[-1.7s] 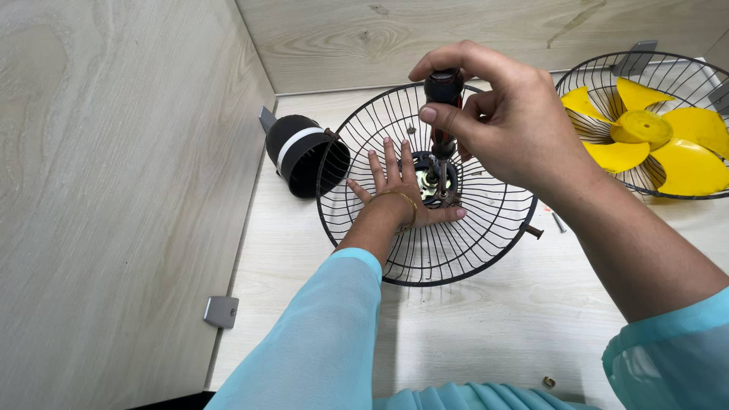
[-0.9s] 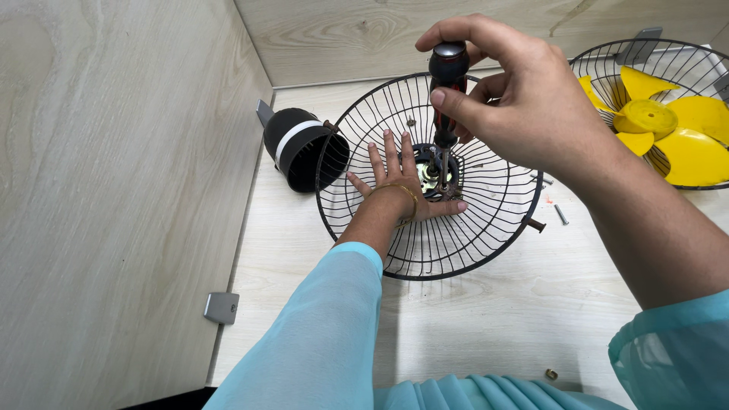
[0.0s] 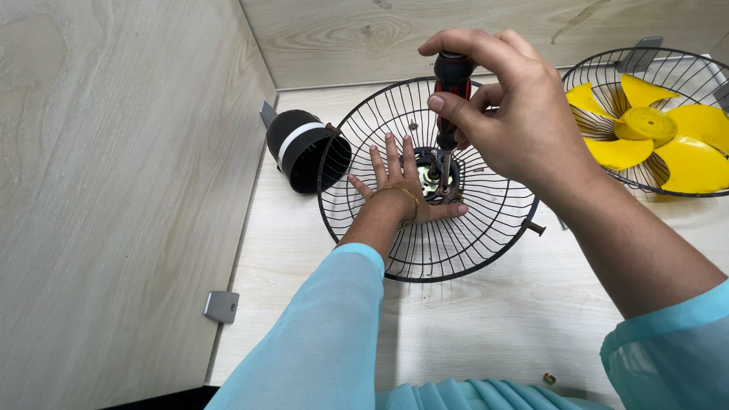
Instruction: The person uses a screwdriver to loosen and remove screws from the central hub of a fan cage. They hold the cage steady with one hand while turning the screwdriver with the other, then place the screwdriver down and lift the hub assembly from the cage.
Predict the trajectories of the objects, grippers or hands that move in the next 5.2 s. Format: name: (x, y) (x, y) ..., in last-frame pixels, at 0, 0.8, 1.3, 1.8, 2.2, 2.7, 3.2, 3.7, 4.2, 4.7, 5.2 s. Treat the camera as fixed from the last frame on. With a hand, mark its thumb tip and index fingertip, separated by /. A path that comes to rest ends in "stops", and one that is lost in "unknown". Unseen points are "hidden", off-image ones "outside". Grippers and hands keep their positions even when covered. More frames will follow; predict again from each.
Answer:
right hand: (429, 101)/(422, 51) (439, 103)/(437, 50) (446, 97)/(434, 49) (436, 101)/(425, 68) (416, 116)/(418, 71) (411, 115)/(412, 73) (430, 98)/(435, 45) (429, 106)/(433, 56) (424, 100)/(423, 66) (436, 111)/(429, 67) (444, 96)/(434, 59)

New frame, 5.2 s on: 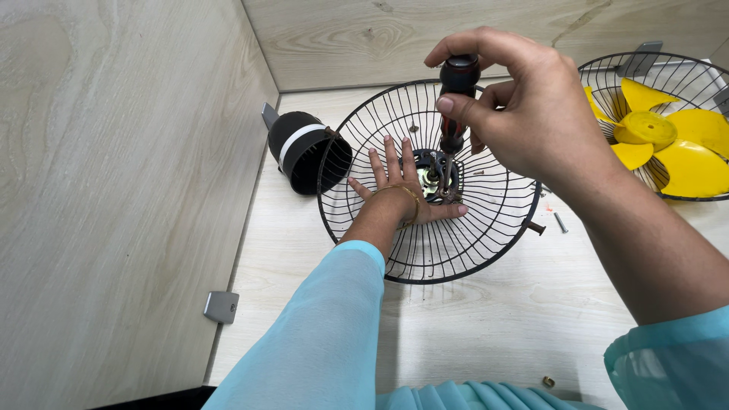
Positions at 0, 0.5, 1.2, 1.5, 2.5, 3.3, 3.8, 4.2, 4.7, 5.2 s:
right hand: (444, 102)/(434, 65) (431, 110)/(425, 68) (434, 102)/(423, 67) (448, 95)/(436, 49) (451, 101)/(447, 57) (456, 109)/(464, 67) (445, 102)/(471, 63) (451, 101)/(450, 51) (462, 95)/(458, 51) (472, 97)/(453, 54)

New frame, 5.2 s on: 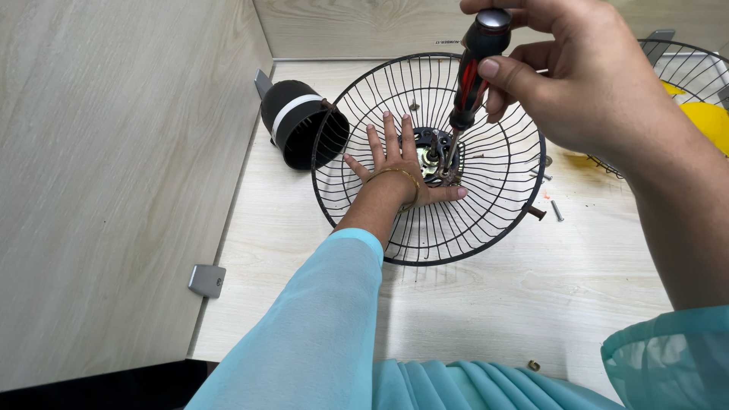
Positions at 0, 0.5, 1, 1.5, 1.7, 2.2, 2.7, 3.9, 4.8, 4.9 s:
black and red screwdriver: (470, 91) (466, 83) (466, 85) (457, 89) (455, 90) (460, 86) (482, 90) (483, 83) (478, 85) (491, 82)
right hand: (487, 65)/(469, 13) (473, 58)/(463, 0) (455, 63)/(456, 7) (450, 67)/(468, 9) (439, 72)/(450, 10) (433, 67)/(442, 7) (464, 67)/(487, 20) (484, 60)/outside (466, 62)/outside (492, 60)/outside

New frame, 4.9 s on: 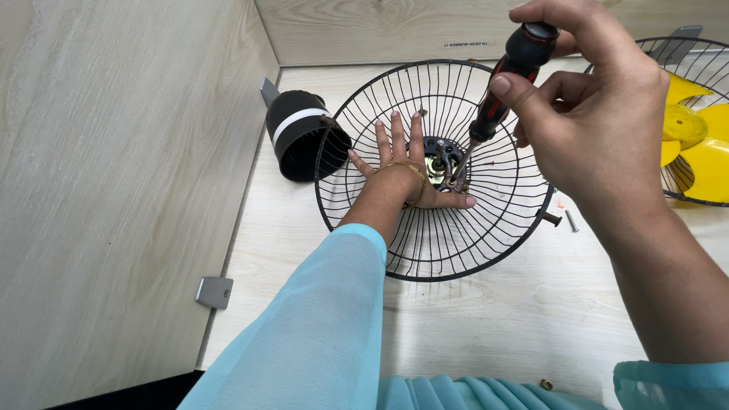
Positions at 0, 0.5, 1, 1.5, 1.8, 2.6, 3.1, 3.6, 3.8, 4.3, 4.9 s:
black and red screwdriver: (498, 102) (478, 105) (476, 107) (485, 100) (479, 107) (473, 113) (470, 106) (454, 106) (454, 117) (459, 114) (451, 109)
left hand: (474, 209)/(416, 117) (475, 207)/(415, 117) (474, 207)/(416, 117) (472, 206)/(413, 118) (464, 199)/(437, 163) (458, 199)/(451, 177) (460, 198)/(453, 180) (463, 192)/(452, 176) (462, 185)/(450, 172) (462, 179)/(450, 170) (468, 185)/(449, 172)
right hand: (499, 79)/(515, 16) (481, 87)/(483, 36) (473, 85)/(483, 24) (478, 78)/(500, 18) (488, 82)/(501, 73) (481, 87)/(494, 68) (487, 77)/(484, 63) (458, 78)/(439, 23) (436, 101)/(435, 53) (445, 88)/(436, 47) (443, 87)/(441, 20)

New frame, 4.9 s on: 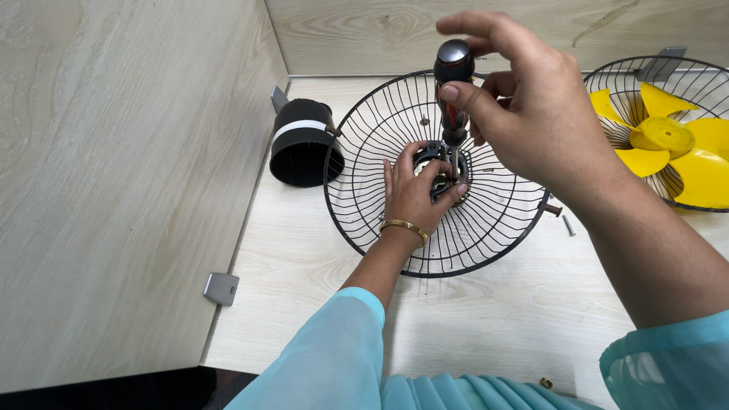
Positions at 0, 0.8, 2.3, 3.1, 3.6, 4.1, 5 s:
black and red screwdriver: (454, 112) (447, 122) (472, 119) (480, 100) (479, 109) (469, 109) (476, 106)
left hand: (468, 189)/(451, 176) (465, 188)/(448, 180) (472, 193)/(418, 139) stops
right hand: (447, 92)/(446, 31) (424, 110)/(424, 55) (466, 101)/(465, 68) (482, 78)/(475, 29) (468, 87)/(465, 43) (452, 89)/(458, 39) (478, 84)/(469, 29)

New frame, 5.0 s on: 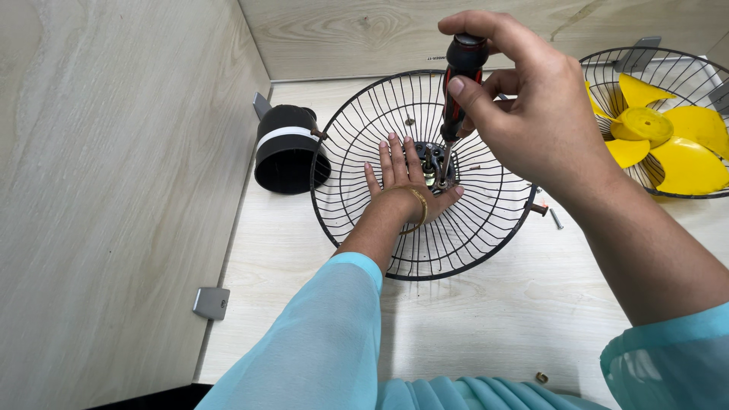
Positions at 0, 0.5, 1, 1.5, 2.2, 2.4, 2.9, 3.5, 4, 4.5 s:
left hand: (464, 193)/(407, 138) (465, 192)/(407, 137) (469, 197)/(409, 136) (468, 228)/(409, 138) stops
right hand: (457, 83)/(445, 27) (442, 96)/(431, 35) (441, 90)/(432, 41) (450, 88)/(436, 42) (434, 92)/(436, 40) (438, 89)/(435, 40) (439, 90)/(441, 34) (436, 100)/(431, 48) (455, 93)/(450, 49) (439, 106)/(439, 52)

